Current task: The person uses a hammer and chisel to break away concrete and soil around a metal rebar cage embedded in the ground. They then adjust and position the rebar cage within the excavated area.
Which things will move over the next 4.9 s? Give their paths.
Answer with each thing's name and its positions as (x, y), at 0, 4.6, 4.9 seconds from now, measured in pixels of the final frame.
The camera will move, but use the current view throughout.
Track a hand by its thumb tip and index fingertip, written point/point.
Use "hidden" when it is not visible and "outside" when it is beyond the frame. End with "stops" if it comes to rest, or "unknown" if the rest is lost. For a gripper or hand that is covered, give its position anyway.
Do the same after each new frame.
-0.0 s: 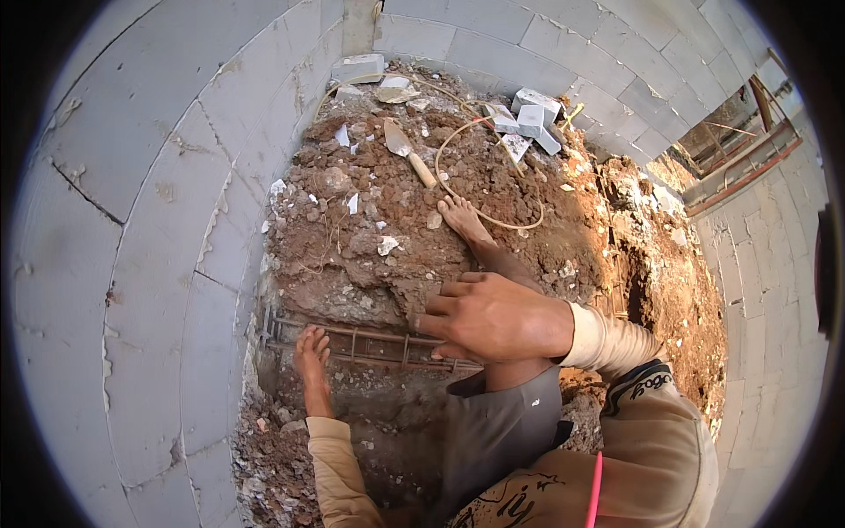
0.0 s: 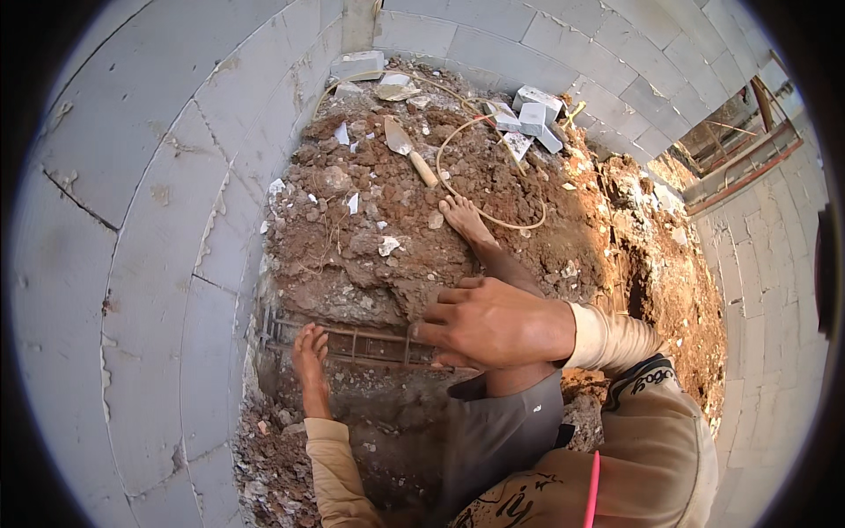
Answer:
right hand: (446, 361)/(433, 330) (553, 125)/(553, 124) (564, 102)/(564, 99)

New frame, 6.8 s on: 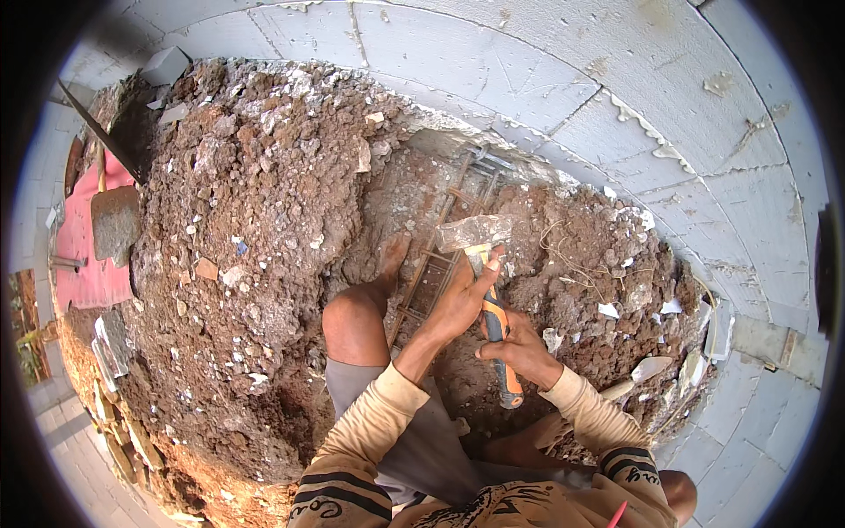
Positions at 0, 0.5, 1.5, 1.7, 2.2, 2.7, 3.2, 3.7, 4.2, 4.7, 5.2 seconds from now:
sledgehammer with orange and black handle: (491, 301) (512, 301) (515, 234) (499, 238) (475, 249) (453, 236) (445, 243) (455, 195) (476, 239) (492, 253) (490, 246)
chisel with blue grip: hidden hidden (434, 188) (445, 169) (449, 178) (455, 178) (459, 178) (459, 177) (447, 174) (461, 176) (480, 174)
left hand: (494, 259)/(494, 248) (489, 278)/(502, 281) (442, 179)/(445, 185) (447, 175)/(446, 177) (455, 171)/(457, 177) (460, 162)/(460, 172) (462, 162)/(466, 170) (463, 164)/(466, 172) (456, 164)/(456, 174) (467, 165)/(461, 172) (482, 162)/(476, 176)
right hand: (478, 353)/(475, 322) (499, 348)/(497, 323) (549, 251)/(549, 235) (544, 246)/(532, 228) (506, 251)/(506, 225) (490, 221)/(488, 206) (479, 225)/(486, 202) (484, 207)/(494, 189) (505, 244)/(518, 227) (515, 258)/(532, 243) (518, 241)/(534, 220)

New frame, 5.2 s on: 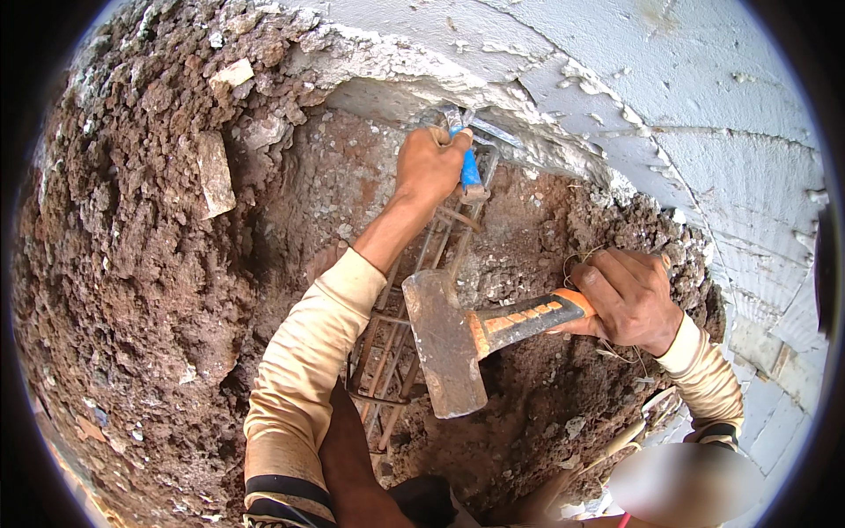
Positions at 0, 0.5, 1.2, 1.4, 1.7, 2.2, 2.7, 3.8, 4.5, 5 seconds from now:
sledgehammer with orange and black handle: (503, 326) (527, 294) (518, 285) (536, 237) (550, 342) (526, 242) (551, 278) (524, 211) (570, 341) (540, 353)
chisel with blue grip: (465, 156) (466, 157) (461, 153) (473, 149) (468, 146) (463, 146) (467, 145) (461, 137) (427, 160) (451, 138)
left hand: (468, 135)/(457, 159) (468, 133)/(458, 161) (459, 124)/(461, 143) (466, 128)/(464, 149) (466, 127)/(467, 147) (465, 119)/(458, 144) (471, 126)/(465, 146) (459, 125)/(467, 144) (437, 141)/(434, 170) (459, 114)/(458, 133)
right hand: (554, 319)/(588, 283) (567, 251)/(599, 250) (574, 250)/(598, 251) (586, 234)/(593, 226) (585, 253)/(595, 248) (585, 239)/(605, 233) (596, 224)/(608, 221) (593, 222)/(601, 216) (619, 332)/(630, 319) (599, 315)/(620, 309)

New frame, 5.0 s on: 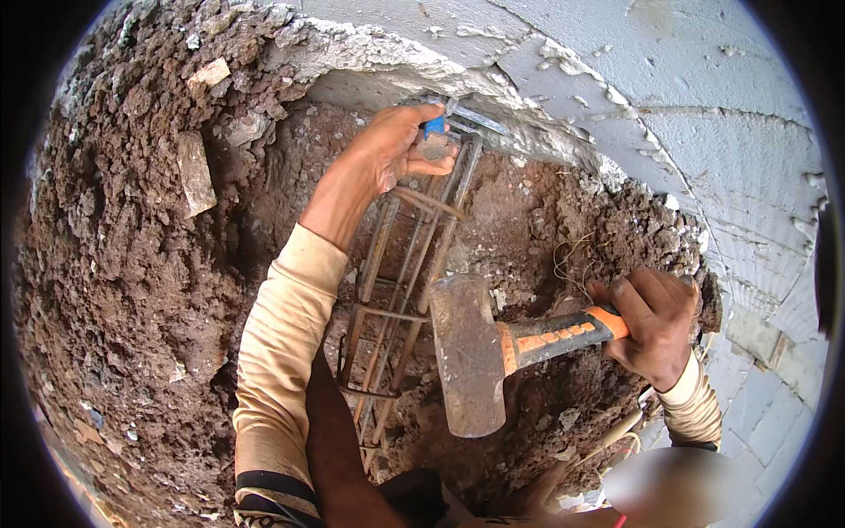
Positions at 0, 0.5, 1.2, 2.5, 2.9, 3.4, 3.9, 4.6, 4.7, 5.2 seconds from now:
sledgehammer with orange and black handle: (529, 343) (514, 297) (510, 174) (569, 304) (537, 315) (387, 256) (361, 267) (364, 226) (386, 165) (365, 187)
chisel with blue grip: (434, 127) (446, 120) (450, 109) (496, 142) (343, 204) (392, 156) (400, 147) (386, 140) (396, 133) (393, 134)
left hand: (442, 102)/(442, 121) (450, 101)/(455, 119) (449, 97)/(448, 116) (488, 127)/(497, 137) (347, 186)/(357, 207) (395, 139)/(401, 162) (398, 133)/(409, 148) (387, 125)/(399, 127) (379, 127)/(392, 126) (375, 127)/(389, 124)
right hand: (590, 304)/(612, 298) (565, 219)/(573, 218) (563, 191)/(574, 190) (612, 313)/(625, 309) (589, 309)/(603, 303) (454, 268)/(481, 218) (416, 258)/(437, 207) (415, 200)/(436, 152) (428, 175)/(451, 135) (410, 194)/(438, 154)

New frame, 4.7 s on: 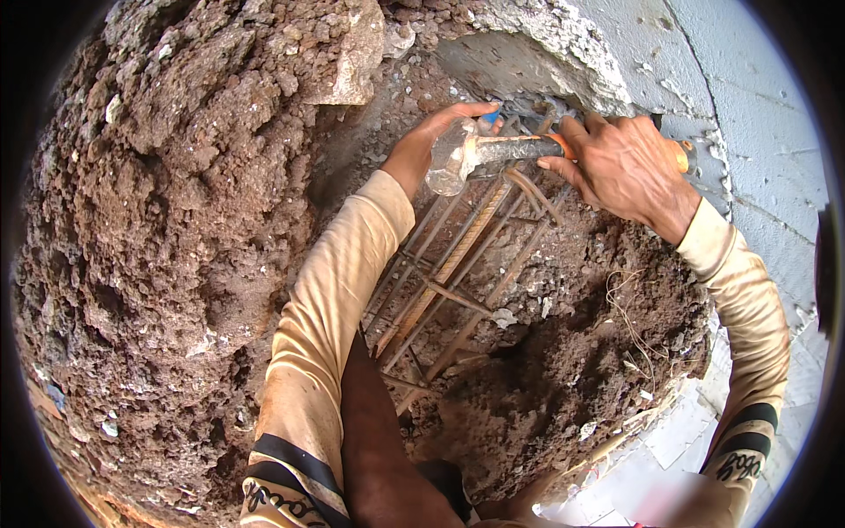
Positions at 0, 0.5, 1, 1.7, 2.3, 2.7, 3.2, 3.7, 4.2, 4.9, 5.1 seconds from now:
sledgehammer with orange and black handle: (502, 149) (480, 165) (445, 227) (453, 251) (458, 185) (457, 206) (469, 169) (420, 274) (441, 294) (382, 278) (479, 145)
chisel with blue grip: (491, 117) (482, 117) (456, 128) (473, 128) (474, 130) (477, 131) (482, 128) (475, 131) (478, 126) (463, 124) (486, 121)
left hand: (478, 105)/(487, 109) (468, 103)/(477, 105) (473, 118)/(478, 122) (473, 113)/(474, 128) (459, 128)/(478, 117) (469, 127)/(478, 113) (473, 135)/(489, 120) (487, 118)/(482, 129) (488, 119)/(487, 126) (474, 111)/(485, 118) (461, 104)/(478, 101)
right hand: (548, 175)/(578, 146) (536, 190)/(569, 161) (536, 239)/(577, 203) (522, 266)/(556, 221) (503, 208)/(536, 168) (511, 217)/(543, 176) (515, 196)/(545, 156) (486, 277)/(527, 225) (505, 248)/(545, 215) (468, 254)/(502, 200) (525, 169)/(560, 150)

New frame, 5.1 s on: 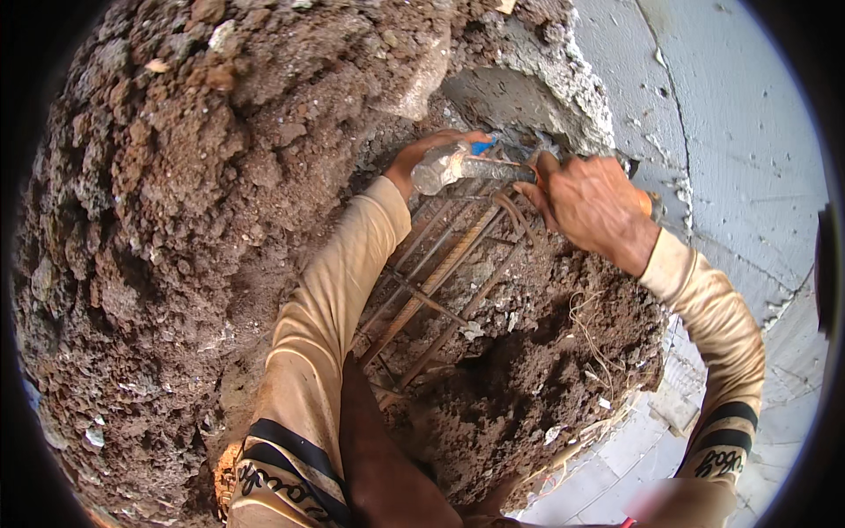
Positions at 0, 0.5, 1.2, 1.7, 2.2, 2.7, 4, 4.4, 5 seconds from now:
sledgehammer with orange and black handle: (485, 169) (433, 207) (444, 221) (484, 167) (583, 312) (597, 334) (479, 279) (473, 280) (462, 220)
chisel with blue grip: (481, 147) (470, 150) (463, 148) (482, 142) (473, 135) (489, 137) (467, 150) stops
left hand: (462, 127)/(476, 128) (471, 135)/(476, 145) (461, 141)/(474, 144) (488, 129)/(486, 149) (471, 149)/(452, 141) (469, 150)/(457, 145) (475, 145)/(468, 152) (474, 146)/(469, 155) (483, 146)/(475, 157)
right hand: (523, 195)/(553, 183) (490, 225)/(518, 197) (499, 223)/(523, 194) (506, 195)/(539, 176) (613, 339)/(641, 326) (620, 356)/(639, 345) (544, 298)/(579, 267) (533, 296)/(569, 269) (511, 234)/(535, 203)

